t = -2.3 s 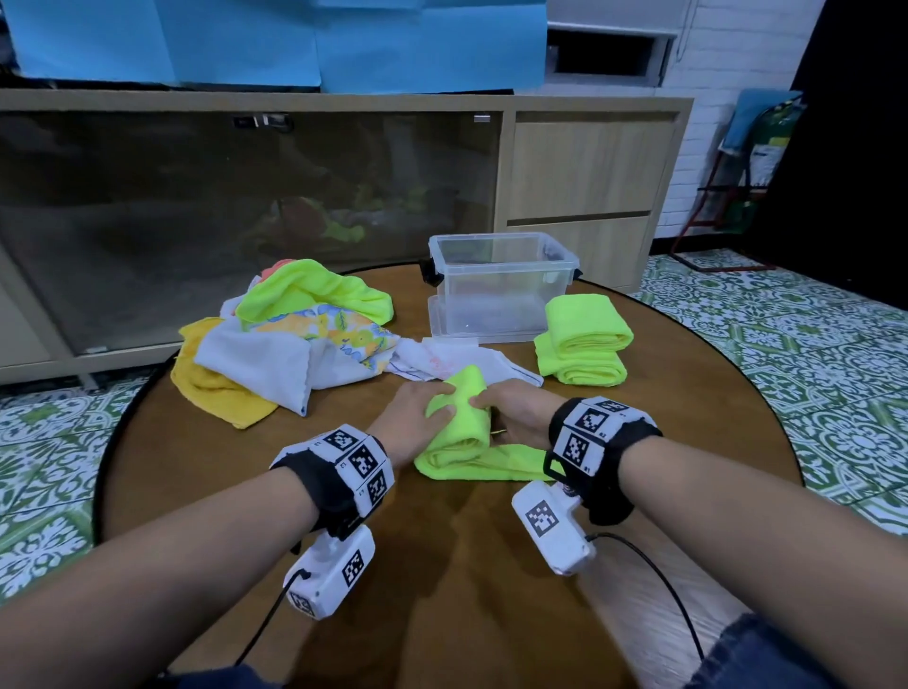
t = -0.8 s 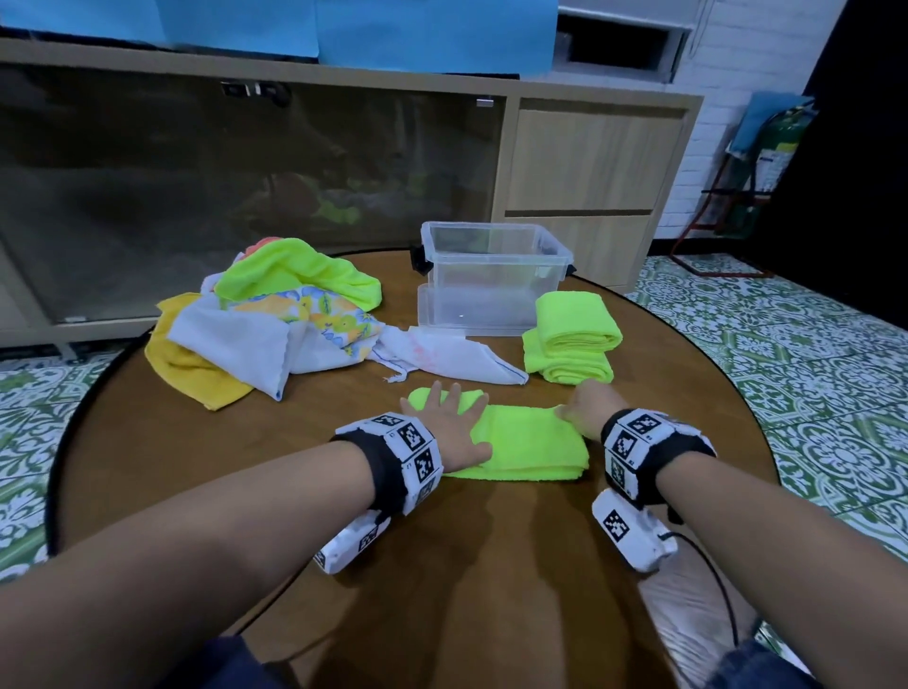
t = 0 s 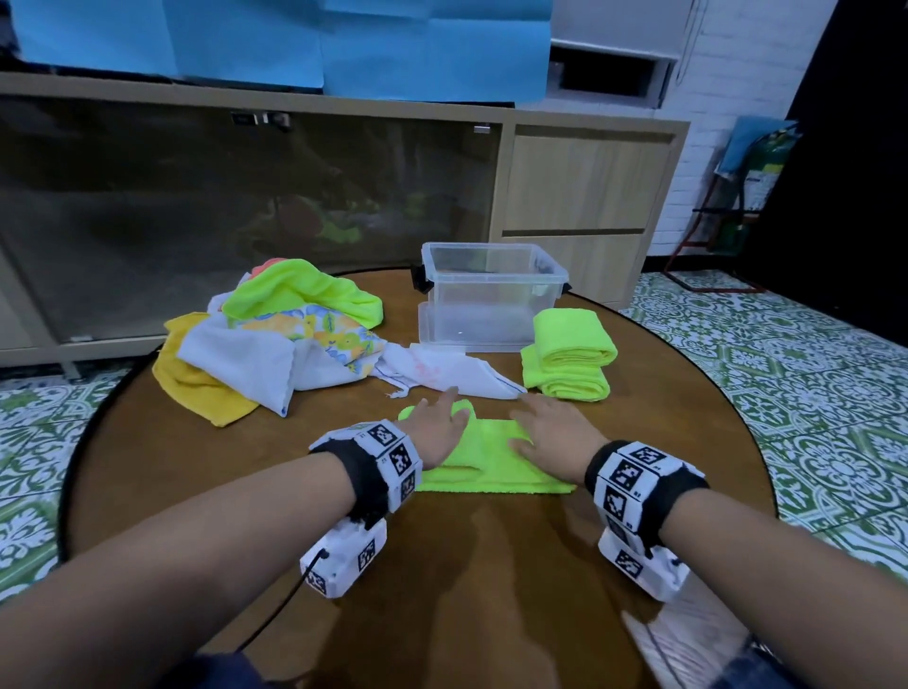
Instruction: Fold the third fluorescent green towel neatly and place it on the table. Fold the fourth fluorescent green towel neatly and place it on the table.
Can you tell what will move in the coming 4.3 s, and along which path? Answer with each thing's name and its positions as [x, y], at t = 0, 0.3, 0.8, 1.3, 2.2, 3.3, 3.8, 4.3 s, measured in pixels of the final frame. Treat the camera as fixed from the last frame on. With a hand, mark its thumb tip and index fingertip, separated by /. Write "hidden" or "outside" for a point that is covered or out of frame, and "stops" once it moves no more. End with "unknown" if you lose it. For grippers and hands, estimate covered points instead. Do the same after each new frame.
fluorescent green towel: [485, 455] [463, 448] [505, 445] [549, 433] [554, 426] [595, 409] [568, 396] [567, 397]
white towel: [244, 361] [244, 361] [244, 361] [244, 361] [244, 361] [244, 361] [280, 361] [271, 364]
left hand: [466, 413]/[454, 390] [420, 408]/[392, 432] [465, 406]/[473, 390] [534, 418]/[507, 394] [529, 406]/[488, 387] [321, 337]/[328, 329] [257, 315]/[250, 307] [244, 319]/[244, 312]
right hand: [508, 436]/[511, 412] [478, 422]/[464, 432] [500, 356]/[498, 414] [547, 386]/[535, 410] [555, 404]/[545, 415] [626, 397]/[633, 400] [611, 399]/[621, 406] [609, 398]/[622, 404]

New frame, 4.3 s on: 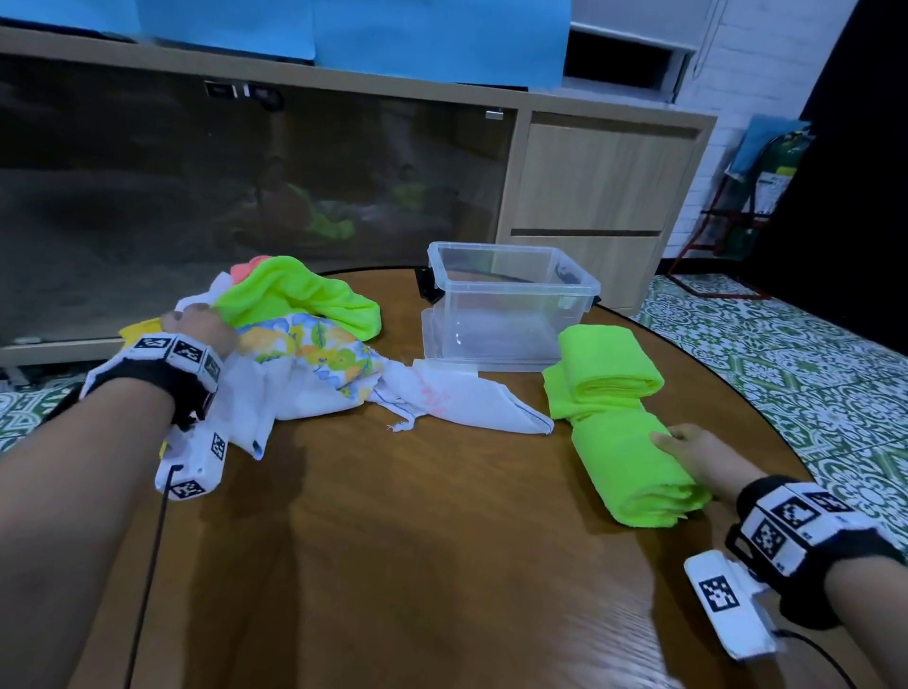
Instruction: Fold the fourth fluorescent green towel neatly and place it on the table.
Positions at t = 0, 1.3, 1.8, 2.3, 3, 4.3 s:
fluorescent green towel: [295, 294] [327, 306] [336, 301] [365, 348] [455, 261] [552, 448]
coral pink towel: [247, 267] [257, 283] [302, 318] [269, 327] [263, 320] [232, 359]
white towel: [244, 398] [152, 329] [166, 338] [173, 333] [162, 376] [99, 377]
floral print cloth: [319, 352] [317, 357] [374, 425] [331, 396] stops
left hand: [215, 330]/[216, 321] [272, 315]/[267, 329] [379, 375]/[388, 378] [270, 374]/[219, 362] [297, 404]/[243, 367] [539, 374]/[540, 346]
right hand: [652, 435]/[664, 439] [651, 437]/[668, 430] [387, 373]/[403, 395] [446, 385]/[457, 394] [594, 156]/[577, 145] [567, 264]/[568, 271]

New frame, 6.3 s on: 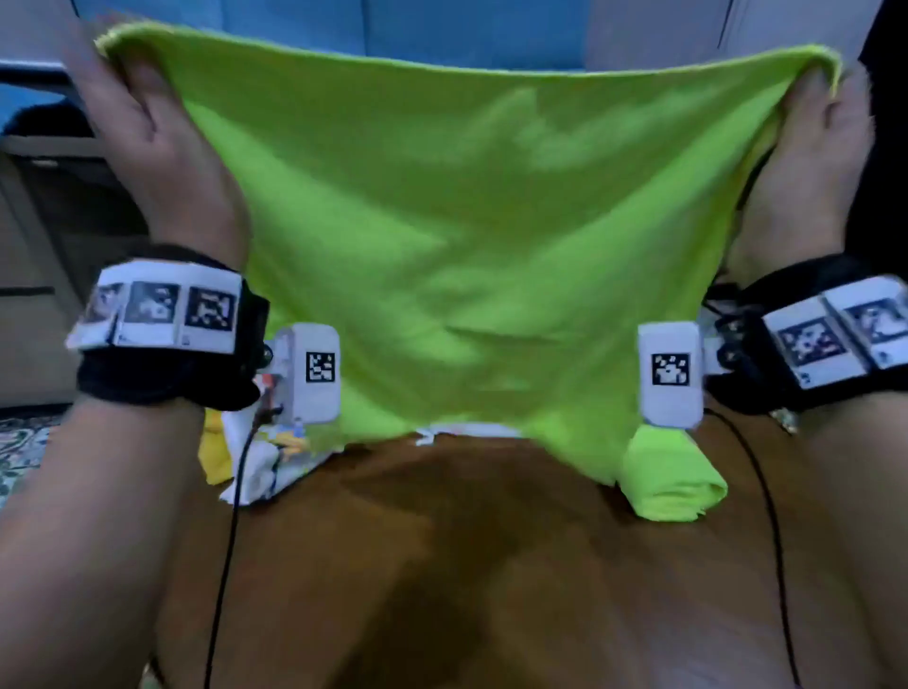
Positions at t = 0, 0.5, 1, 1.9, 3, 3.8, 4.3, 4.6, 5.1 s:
fluorescent green towel: hidden [463, 467] [458, 474] [457, 474] [449, 479] [427, 520] [429, 523] [422, 524] [433, 526]

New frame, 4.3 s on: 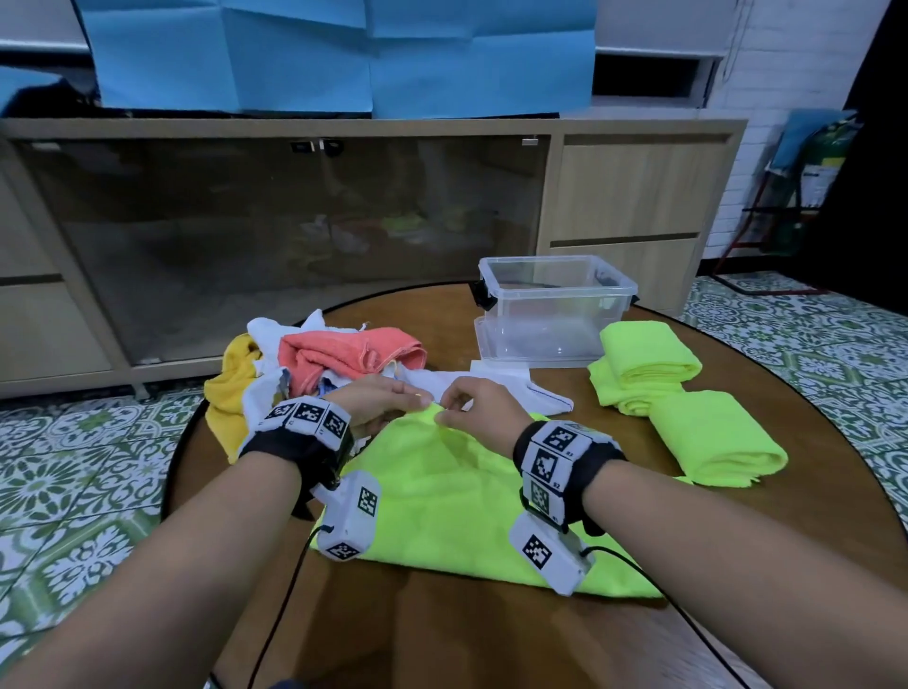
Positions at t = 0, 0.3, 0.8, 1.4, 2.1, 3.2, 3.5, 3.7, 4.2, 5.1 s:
fluorescent green towel: [451, 500] [445, 502] [456, 504] [452, 495] [446, 497] [478, 440] [475, 450] [475, 455] [476, 464] [476, 451]
left hand: [423, 411]/[429, 410] [413, 417]/[417, 413] [411, 407]/[400, 407] [414, 402]/[415, 402] [428, 398]/[416, 400] [323, 332]/[321, 328] [320, 370]/[326, 357] [311, 392]/[332, 365] [310, 391]/[326, 376] [316, 395]/[334, 372]
right hand: [435, 416]/[442, 408] [429, 411]/[438, 416] [436, 442]/[436, 424] [432, 411]/[443, 416] [430, 406]/[446, 414] [567, 409]/[604, 399] [565, 392]/[594, 402] [566, 402]/[591, 409] [615, 435]/[638, 446] [626, 384]/[626, 385]

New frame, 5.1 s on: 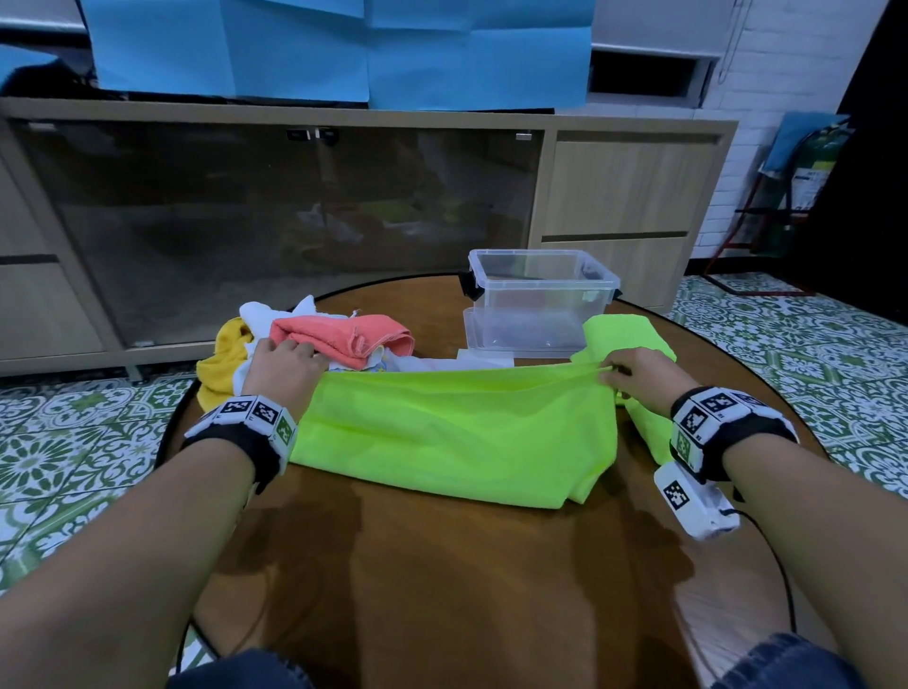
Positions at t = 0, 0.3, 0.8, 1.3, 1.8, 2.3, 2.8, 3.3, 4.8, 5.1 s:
fluorescent green towel: [457, 433] [461, 432] [453, 447] [458, 416] [475, 328] [480, 427] [457, 438] [481, 437] [466, 438] [458, 440]
left hand: [305, 376]/[322, 355] [300, 370]/[314, 359] [298, 378]/[313, 372] [293, 360]/[310, 341] [264, 246]/[279, 224] [304, 347]/[321, 334] [361, 374]/[366, 349] [426, 467]/[408, 422] [447, 524]/[436, 462] [370, 505]/[417, 463]
right hand: [601, 373]/[602, 374] [609, 369]/[614, 378] [574, 393]/[582, 396] [605, 341]/[613, 340] [684, 259]/[680, 266] [652, 345]/[642, 338] [609, 392]/[629, 399] [580, 459]/[604, 459] [624, 513]/[582, 455] [648, 496]/[595, 456]

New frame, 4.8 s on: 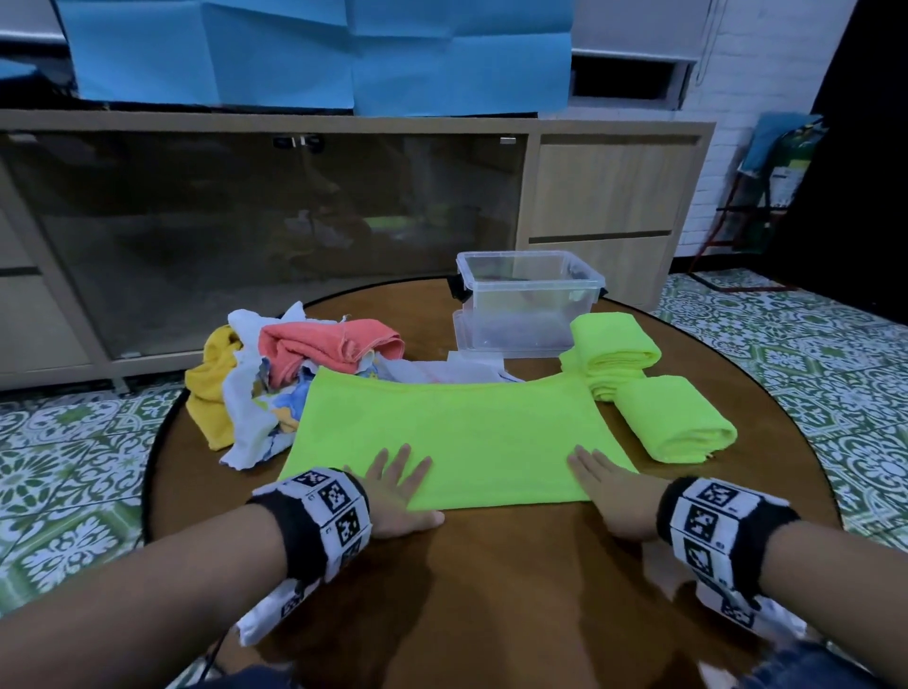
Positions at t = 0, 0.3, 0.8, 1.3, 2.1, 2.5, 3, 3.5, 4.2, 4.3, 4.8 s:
fluorescent green towel: [457, 438] [450, 440] [467, 478] [463, 487] [462, 484] [456, 481] [455, 483] [454, 485] [456, 483] [456, 483] [460, 477]
left hand: [440, 523]/[428, 462] [363, 507]/[410, 465] [354, 537]/[416, 512] [440, 475]/[430, 434] [323, 413]/[331, 406] [333, 401]/[326, 404] [334, 400]/[329, 392] [330, 406]/[331, 400] [335, 409]/[336, 397] [333, 408]/[333, 398] [327, 399]/[323, 398]
right hand: [613, 506]/[572, 451] [636, 489]/[584, 451] [652, 496]/[621, 489] [485, 461]/[490, 422] [589, 405]/[570, 396] [576, 417]/[578, 415] [567, 425]/[584, 419] [585, 424]/[586, 419] [581, 420]/[595, 413] [581, 421]/[596, 413] [592, 388]/[605, 406]

